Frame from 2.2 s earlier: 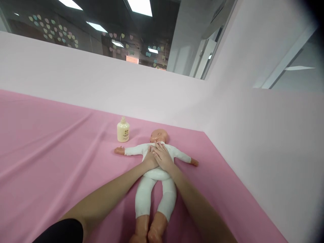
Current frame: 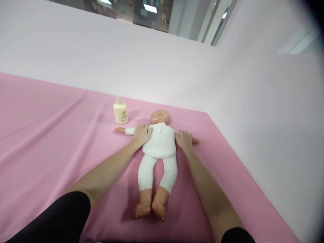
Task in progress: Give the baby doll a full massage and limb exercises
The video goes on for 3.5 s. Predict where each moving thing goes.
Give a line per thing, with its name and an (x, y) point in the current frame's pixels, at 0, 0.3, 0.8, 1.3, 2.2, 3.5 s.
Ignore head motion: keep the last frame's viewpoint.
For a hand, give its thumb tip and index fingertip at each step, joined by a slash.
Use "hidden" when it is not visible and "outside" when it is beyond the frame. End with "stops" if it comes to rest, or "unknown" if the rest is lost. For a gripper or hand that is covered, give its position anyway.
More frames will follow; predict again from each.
right hand: (176, 133)/(178, 131) (166, 134)/(166, 126) (147, 154)/(145, 139) (162, 136)/(164, 127) (178, 133)/(180, 135) (171, 131)/(170, 128)

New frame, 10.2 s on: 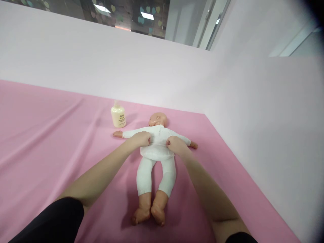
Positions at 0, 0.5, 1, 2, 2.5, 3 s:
right hand: (168, 145)/(166, 146) (163, 142)/(163, 143) (163, 141)/(160, 139) (163, 138)/(160, 139) (164, 137)/(162, 135) (164, 137)/(160, 134)

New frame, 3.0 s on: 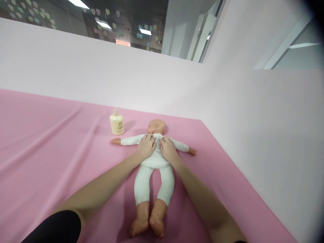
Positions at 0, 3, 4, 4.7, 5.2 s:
left hand: (155, 142)/(156, 140) (150, 145)/(152, 146) (150, 142)/(152, 140) unknown

